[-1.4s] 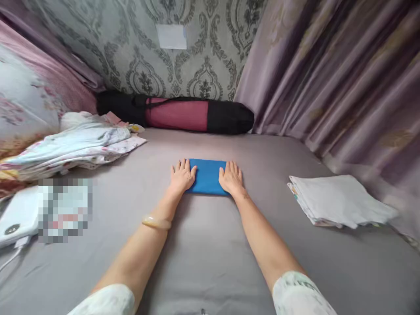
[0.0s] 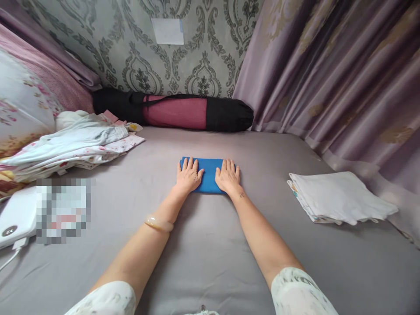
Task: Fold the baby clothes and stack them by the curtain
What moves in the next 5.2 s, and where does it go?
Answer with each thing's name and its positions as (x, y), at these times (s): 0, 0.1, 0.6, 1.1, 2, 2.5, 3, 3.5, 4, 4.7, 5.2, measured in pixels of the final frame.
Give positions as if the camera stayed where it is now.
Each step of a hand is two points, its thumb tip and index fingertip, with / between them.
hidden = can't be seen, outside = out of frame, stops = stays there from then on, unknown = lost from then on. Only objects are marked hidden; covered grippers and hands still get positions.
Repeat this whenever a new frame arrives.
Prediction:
blue folded baby garment: (209, 176) (209, 176) (209, 176) (208, 175) (207, 175) (210, 141) (207, 173) stops
left hand: (203, 169)/(196, 160) (203, 169)/(196, 160) (206, 171)/(206, 163) (194, 158)/(195, 157) (191, 160)/(193, 157) (186, 134)/(190, 131) (180, 184)/(191, 184) (199, 165)/(198, 165) unknown
right hand: (219, 168)/(225, 160) (219, 168)/(225, 161) (211, 171)/(210, 162) (221, 159)/(219, 160) (225, 161)/(224, 157) (238, 143)/(229, 138) (237, 188)/(222, 185) (222, 169)/(215, 164) (210, 172)/(208, 162) (211, 169)/(211, 160) (217, 166)/(223, 158)

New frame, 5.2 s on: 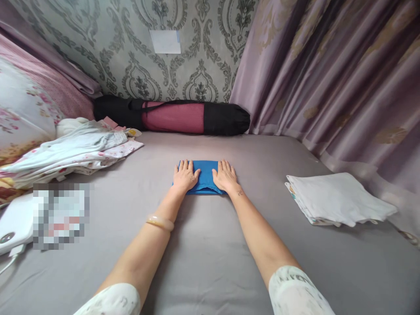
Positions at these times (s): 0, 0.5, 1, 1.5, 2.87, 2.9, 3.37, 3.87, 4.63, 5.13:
left hand: (199, 169)/(192, 161) (192, 168)/(185, 162) (181, 162)/(185, 164) (171, 157)/(179, 159) (171, 157)/(178, 158) (171, 157)/(178, 158) (193, 170)/(187, 162) (194, 171)/(186, 163) (182, 172)/(175, 176) unknown
right hand: (214, 170)/(220, 162) (219, 169)/(224, 162) (208, 168)/(213, 161) (198, 168)/(203, 160) (173, 174)/(175, 163) (173, 173)/(175, 163) (198, 170)/(201, 161) (212, 170)/(217, 163) (231, 172)/(232, 175) (226, 173)/(226, 174)

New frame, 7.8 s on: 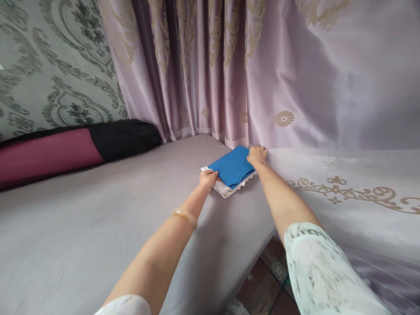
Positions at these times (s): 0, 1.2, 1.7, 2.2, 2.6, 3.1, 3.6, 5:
blue folded baby garment: (233, 166) (159, 204) stops
left hand: (220, 171)/(218, 177) (166, 191)/(164, 193) (113, 215)/(114, 220) (77, 228)/(84, 233) (67, 233)/(74, 236) outside unknown
right hand: (252, 154)/(251, 153) (226, 160)/(228, 155) (214, 170)/(215, 165) (184, 176)/(185, 171) (136, 198)/(139, 190) (137, 198)/(139, 190) (136, 198)/(139, 190) (135, 199)/(136, 192)

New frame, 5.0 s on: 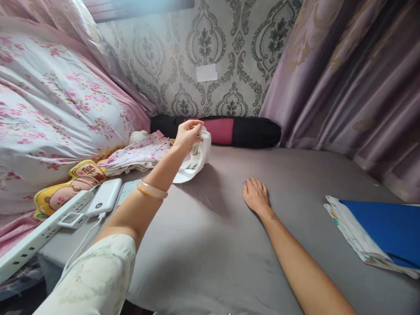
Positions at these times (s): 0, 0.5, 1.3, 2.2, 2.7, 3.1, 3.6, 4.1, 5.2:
white long-sleeved baby shirt: (195, 157) (219, 173) (244, 191) (248, 195) (235, 183) (231, 185) (236, 157) stops
left hand: (205, 124)/(204, 124) (247, 154)/(251, 142) (227, 162)/(229, 161) (222, 178)/(222, 177) (208, 148)/(208, 154) (208, 158)/(208, 161) (203, 120)/(202, 122) (212, 117)/(211, 121) (202, 121)/(206, 121)
right hand: (246, 186)/(246, 180) (228, 179)/(236, 180) (265, 174)/(256, 175) (264, 171)/(268, 182) (272, 169)/(266, 172) (268, 173)/(265, 176) (294, 131)/(286, 134) (285, 116)/(281, 122) (282, 127)/(276, 126)

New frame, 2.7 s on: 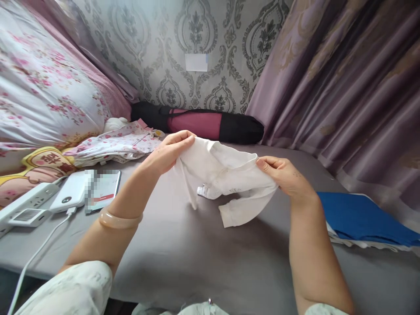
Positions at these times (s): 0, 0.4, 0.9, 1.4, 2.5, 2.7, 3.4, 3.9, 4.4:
white long-sleeved baby shirt: (222, 175) (218, 179) (224, 152) (225, 150) (223, 152) (223, 157) (213, 206) (214, 210) (214, 201)
left hand: (198, 139)/(198, 145) (198, 149)/(197, 153) (195, 109)/(193, 111) (204, 108)/(202, 112) (193, 110)/(197, 111) (189, 117)/(191, 112) (201, 161)/(198, 164) (206, 168)/(203, 169) (205, 160)/(203, 160)
right hand: (258, 162)/(251, 165) (253, 164)/(250, 168) (278, 127)/(271, 130) (271, 113)/(267, 119) (268, 124)/(263, 123) (278, 128)/(269, 127) (239, 166)/(237, 170) (232, 172)/(232, 172) (231, 165)/(230, 165)

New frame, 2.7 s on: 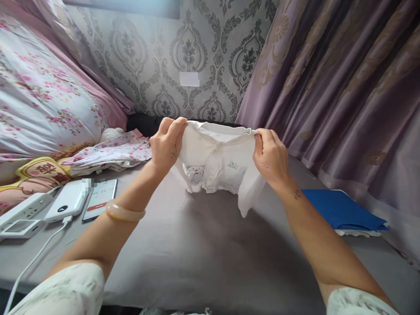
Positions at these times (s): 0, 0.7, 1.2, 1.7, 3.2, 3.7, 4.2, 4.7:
white long-sleeved baby shirt: (215, 159) (209, 208) (209, 213) (209, 204) (212, 186) stops
left hand: (186, 126)/(187, 122) (196, 166)/(193, 169) (200, 173)/(197, 174) (199, 165)/(197, 166) (227, 171)/(229, 170) (231, 173)/(230, 170) stops
right hand: (258, 134)/(252, 133) (231, 170)/(229, 173) (225, 176)/(225, 176) (223, 169)/(223, 169) (241, 177)/(247, 180) (253, 173)/(255, 173) (270, 179)/(269, 185) (265, 182)/(268, 184)

